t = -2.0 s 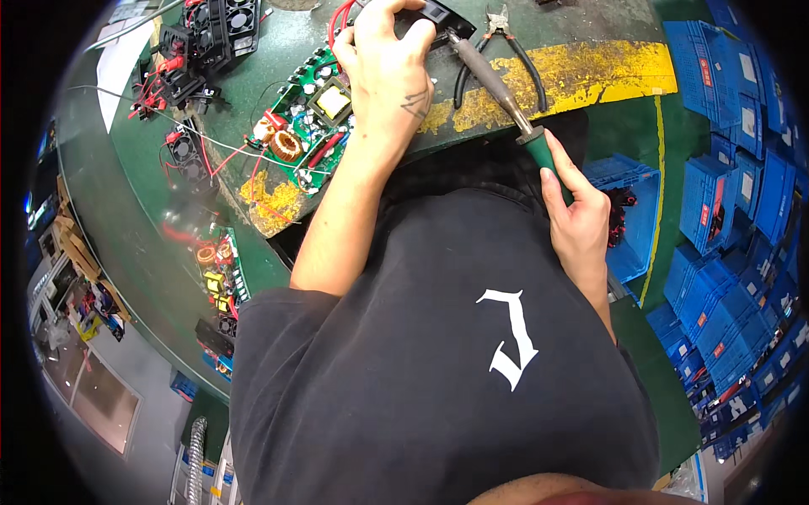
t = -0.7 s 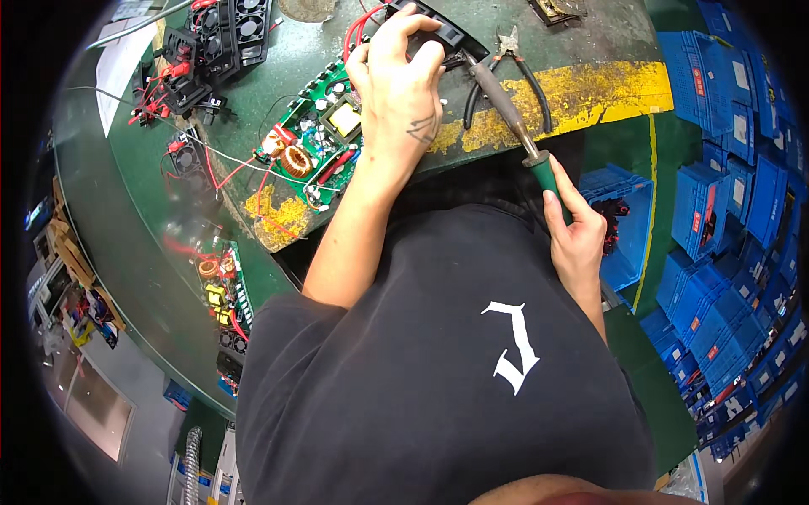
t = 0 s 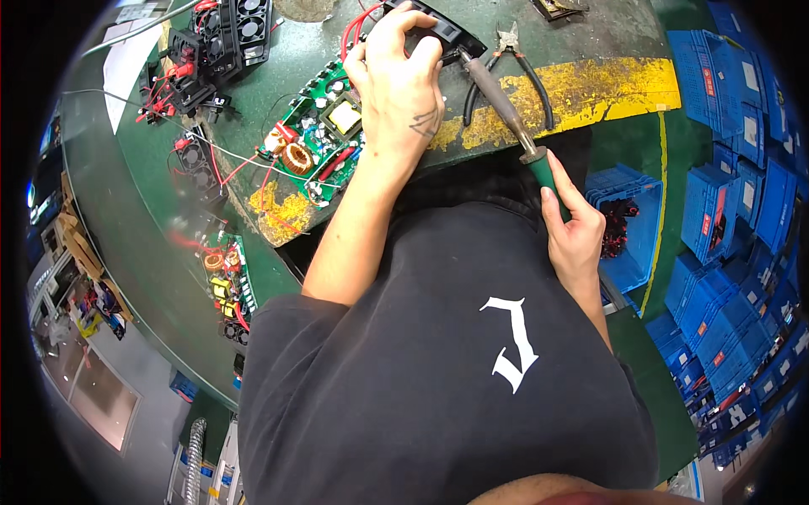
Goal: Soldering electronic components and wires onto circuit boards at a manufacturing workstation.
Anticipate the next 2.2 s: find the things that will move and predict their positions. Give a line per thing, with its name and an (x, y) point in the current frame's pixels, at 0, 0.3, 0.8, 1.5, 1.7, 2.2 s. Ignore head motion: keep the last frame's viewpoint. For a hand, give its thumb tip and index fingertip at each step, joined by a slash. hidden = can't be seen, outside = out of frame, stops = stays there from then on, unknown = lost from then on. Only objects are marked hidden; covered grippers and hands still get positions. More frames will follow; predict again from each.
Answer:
soldering iron with green handle: (520, 133) (521, 132) (554, 157) (548, 125) (529, 122) (524, 137)
left hand: (439, 58)/(442, 42) (441, 57)/(444, 43) (437, 57)/(443, 42) (433, 62)/(435, 53) (432, 61)/(435, 53) (426, 69)/(432, 60)
right hand: (546, 189)/(552, 153) (546, 190)/(552, 153) (573, 218)/(581, 181) (567, 184)/(574, 151) (555, 182)/(558, 149) (547, 196)/(551, 160)

